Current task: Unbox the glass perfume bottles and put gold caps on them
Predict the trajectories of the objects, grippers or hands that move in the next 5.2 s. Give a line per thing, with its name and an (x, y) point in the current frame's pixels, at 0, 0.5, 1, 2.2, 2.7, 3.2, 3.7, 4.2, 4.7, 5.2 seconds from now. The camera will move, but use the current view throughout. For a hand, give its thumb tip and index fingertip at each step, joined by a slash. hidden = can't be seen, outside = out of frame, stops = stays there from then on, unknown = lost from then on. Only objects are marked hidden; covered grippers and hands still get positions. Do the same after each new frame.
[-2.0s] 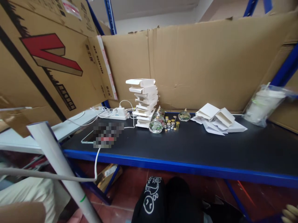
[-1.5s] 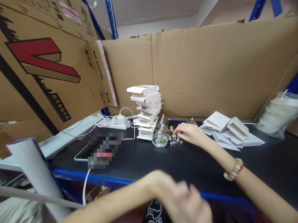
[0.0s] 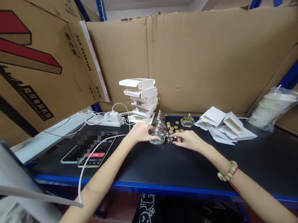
round clear glass perfume bottle: (158, 137) (158, 137) (157, 138) (167, 144) (170, 145) stops
small shiny metal cap: (173, 139) (174, 139) (176, 139) (172, 131) (171, 135) stops
left hand: (159, 139)/(147, 136) (159, 138)/(147, 136) (161, 138)/(147, 138) (170, 145)/(158, 142) (174, 145)/(168, 139) (175, 145)/(167, 140) (176, 145)/(168, 140) (174, 145)/(169, 138) (174, 145)/(171, 136) (174, 145)/(171, 136)
right hand: (174, 142)/(170, 139) (176, 141)/(171, 138) (174, 141)/(171, 140) (172, 133)/(169, 130) (172, 135)/(168, 133) (172, 137)/(167, 135) stops

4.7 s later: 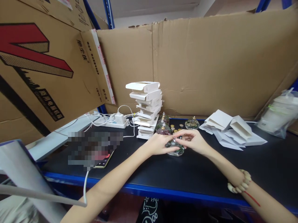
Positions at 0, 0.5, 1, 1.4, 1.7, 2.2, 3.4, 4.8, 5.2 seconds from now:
round clear glass perfume bottle: (175, 149) (176, 148) (175, 147) (170, 146) (169, 146) (176, 149) stops
small shiny metal cap: (174, 139) (175, 139) (179, 162) (177, 161) (176, 161) (177, 134) (176, 139) stops
left hand: (179, 149)/(175, 139) (179, 148)/(176, 139) (179, 146)/(172, 140) (176, 144)/(164, 143) (175, 144)/(163, 143) (182, 149)/(172, 143) (180, 147)/(176, 140) (179, 150)/(172, 143) (179, 150)/(173, 142)
right hand: (175, 141)/(173, 138) (175, 141)/(174, 139) (181, 133)/(183, 135) (176, 166)/(172, 159) (177, 162)/(175, 163) (179, 135)/(175, 134) (176, 142)/(175, 139) (177, 143)/(174, 138) (177, 140)/(173, 139)

